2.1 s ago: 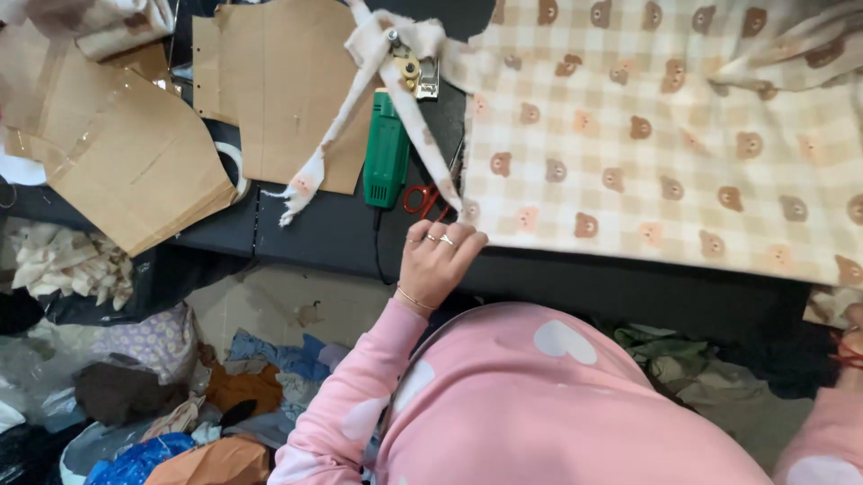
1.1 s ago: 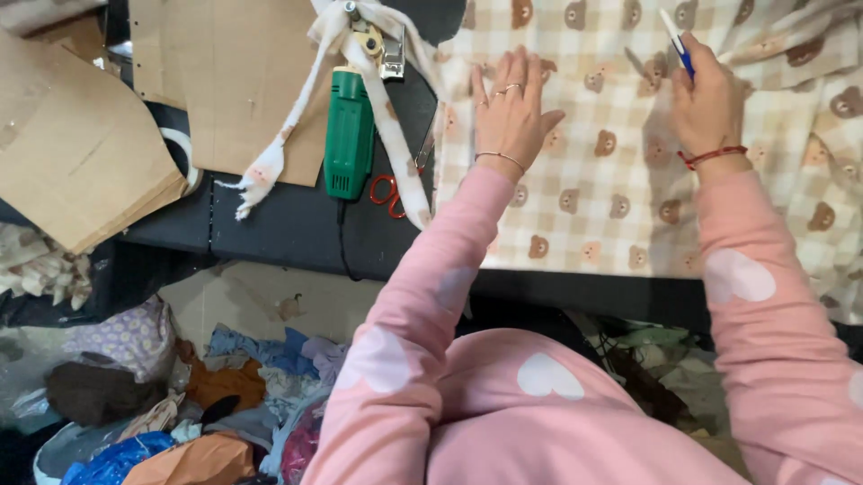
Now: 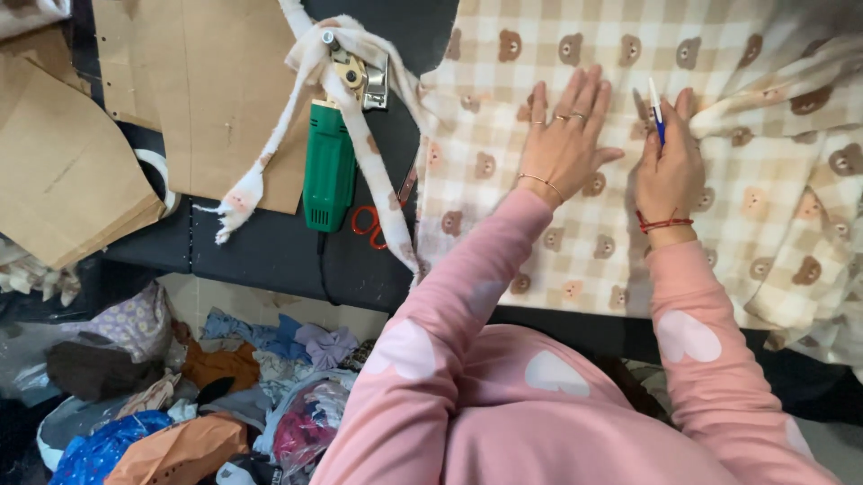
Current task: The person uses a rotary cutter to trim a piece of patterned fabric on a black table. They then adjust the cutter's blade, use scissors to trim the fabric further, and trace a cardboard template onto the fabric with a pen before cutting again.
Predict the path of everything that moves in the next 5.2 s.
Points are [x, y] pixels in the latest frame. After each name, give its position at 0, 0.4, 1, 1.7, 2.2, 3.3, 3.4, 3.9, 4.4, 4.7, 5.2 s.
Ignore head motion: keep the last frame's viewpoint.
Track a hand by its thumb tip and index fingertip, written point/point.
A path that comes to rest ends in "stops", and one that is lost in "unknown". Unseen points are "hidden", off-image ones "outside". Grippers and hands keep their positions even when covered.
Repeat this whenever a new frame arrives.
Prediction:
bear-print checked fabric: [623, 155] [593, 160] [579, 163] [468, 209] [468, 209] [566, 193] [564, 194] [556, 205] [558, 219] [560, 206] [619, 158]
blue and white pen: [657, 112] [705, 104] [779, 51] [555, 250] [460, 255] [582, 257] [591, 257] [605, 256] [610, 211] [610, 204] [614, 210]
brown cardboard sleeve template: [227, 102] [227, 102] [227, 102] [227, 102] [195, 116] [507, 210] [511, 201] [524, 206] [511, 189] [502, 184] [505, 207]
left hand: [617, 146]/[596, 75] [449, 110]/[427, 98] [428, 116]/[406, 105] [380, 246]/[371, 231] [133, 220]/[115, 225] [415, 355]/[415, 352] [403, 365]/[400, 360] [395, 362]/[382, 355] [372, 335]/[355, 334] [366, 351]/[355, 345] [507, 306]/[489, 263]
right hand: [655, 133]/[667, 99] [689, 136]/[703, 106] [730, 99]/[747, 84] [535, 271]/[558, 273] [443, 277]/[456, 264] [551, 267]/[553, 252] [564, 257]/[572, 236] [581, 255]/[593, 237] [595, 236]/[610, 216] [593, 230]/[604, 205] [601, 234]/[612, 210]

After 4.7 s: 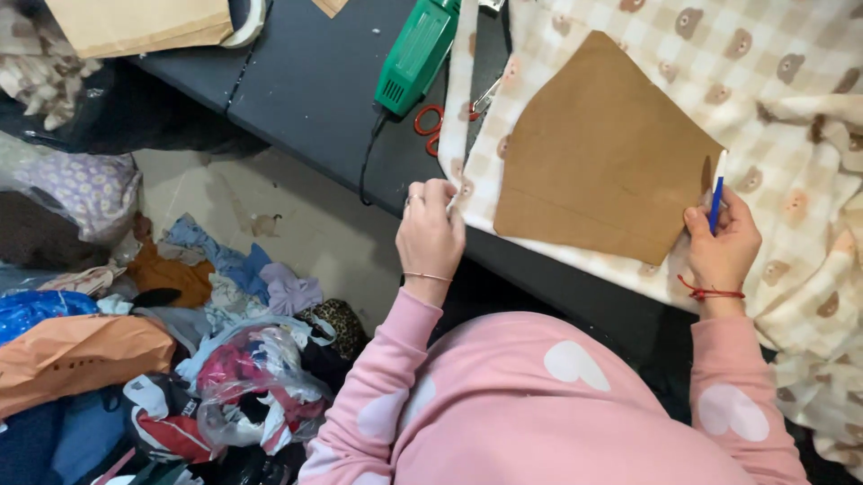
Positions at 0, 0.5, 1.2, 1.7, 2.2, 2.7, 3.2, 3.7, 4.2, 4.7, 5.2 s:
bear-print checked fabric: [742, 115] [763, 137] stops
blue and white pen: [717, 193] [721, 199] [538, 168] [601, 66] [665, 18] [700, 94] [787, 181] [691, 252] [683, 224] [631, 218] [763, 246]
brown cardboard sleeve template: [604, 155] [615, 162] [618, 146] [618, 146] [618, 146] [618, 146] [618, 146] [618, 146] [618, 146] [618, 146] [624, 151]
left hand: [458, 212]/[452, 200] [593, 240]/[602, 185] [568, 235]/[577, 207] [570, 228]/[595, 197] [577, 220]/[592, 197] [635, 160]/[646, 109] [665, 193]/[685, 177] [641, 225]/[698, 169] [586, 186]/[589, 183] [525, 206]/[534, 203] [530, 210]/[538, 207]
right hand: [688, 214]/[708, 194] [696, 218]/[716, 200] [524, 180]/[524, 178] [575, 81]/[578, 75] [656, 22]/[661, 22] [685, 89]/[684, 79] [767, 167]/[765, 163] [683, 240]/[700, 223] [658, 221]/[656, 212] [611, 228]/[603, 217] [752, 241]/[741, 230]

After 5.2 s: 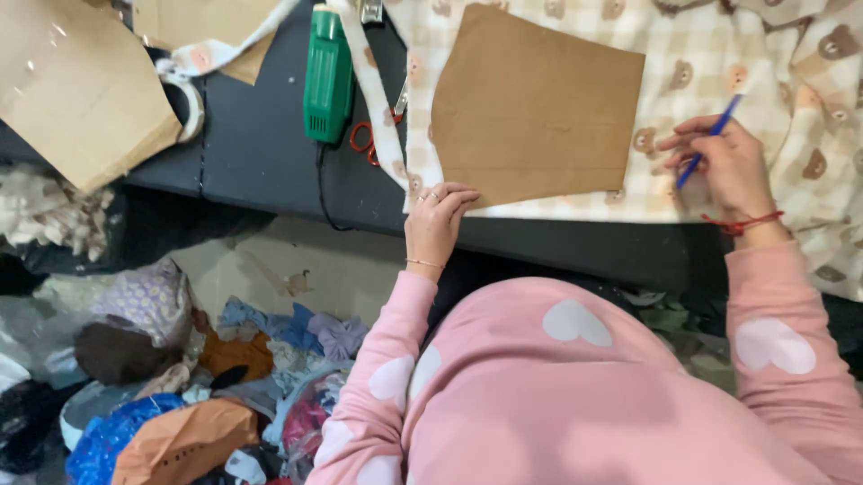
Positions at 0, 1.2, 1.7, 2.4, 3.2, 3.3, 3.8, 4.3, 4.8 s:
bear-print checked fabric: [674, 81] [674, 81] [674, 81] [674, 81] [551, 72] [557, 79] [557, 92] [560, 109] [571, 122]
blue and white pen: [708, 141] [536, 443] [466, 192] [198, 100] hidden hidden hidden [252, 73] [252, 73]
brown cardboard sleeve template: [533, 110] [585, 419] hidden hidden hidden hidden hidden hidden hidden
green electric rotary cutter: [329, 65] [329, 65] [329, 65] [329, 65] [379, 34] [381, 36] [345, 74] [357, 113] [363, 126]
left hand: [468, 202]/[475, 197] [450, 222]/[460, 223] [457, 238]/[466, 219] [194, 133]/[173, 100] outside outside outside outside outside
right hand: [695, 141]/[681, 134] [539, 430]/[533, 425] [469, 212]/[459, 204] [341, 91]/[346, 65] [339, 55]/outside [343, 62]/outside [330, 108]/[358, 26] [329, 124]/[367, 64] [330, 125]/[364, 91]

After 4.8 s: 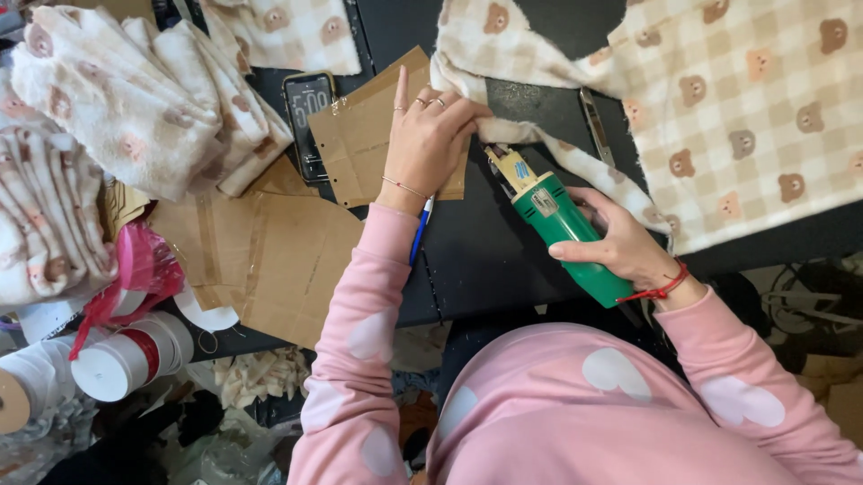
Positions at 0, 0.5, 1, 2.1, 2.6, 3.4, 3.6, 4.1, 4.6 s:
bear-print checked fabric: [748, 115] [731, 98] [783, 78] stops
green electric rotary cutter: [560, 226] [612, 274] [819, 281] outside outside outside outside outside outside
left hand: [477, 123]/[487, 114] [448, 148]/[456, 129] [568, 195]/[580, 188] outside outside outside outside outside outside
right hand: [558, 252]/[558, 197] [631, 307]/[587, 247] [825, 306]/[758, 240] outside outside outside outside outside outside

